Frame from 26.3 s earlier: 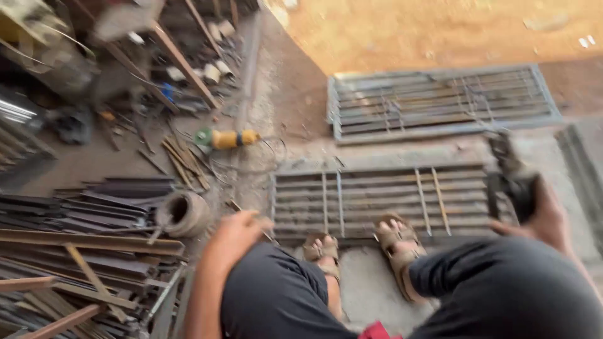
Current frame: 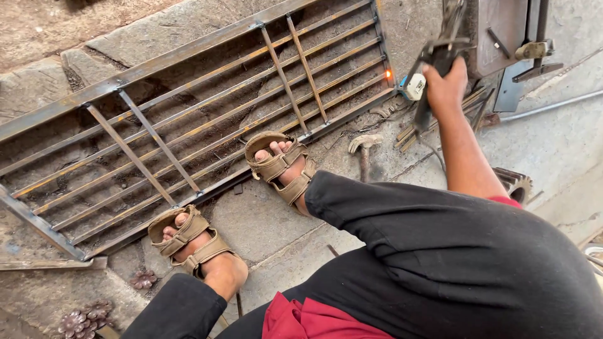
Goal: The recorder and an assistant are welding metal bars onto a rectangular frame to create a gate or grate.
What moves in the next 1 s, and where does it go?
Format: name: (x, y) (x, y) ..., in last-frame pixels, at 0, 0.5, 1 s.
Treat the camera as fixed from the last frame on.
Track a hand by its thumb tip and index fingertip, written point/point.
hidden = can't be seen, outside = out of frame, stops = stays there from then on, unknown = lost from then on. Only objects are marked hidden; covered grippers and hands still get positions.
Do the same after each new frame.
black welding electrode holder: (440, 61) (433, 107) (340, 145)
right hand: (423, 70)/(442, 64) (429, 115)/(431, 103) (410, 166)/(396, 140)

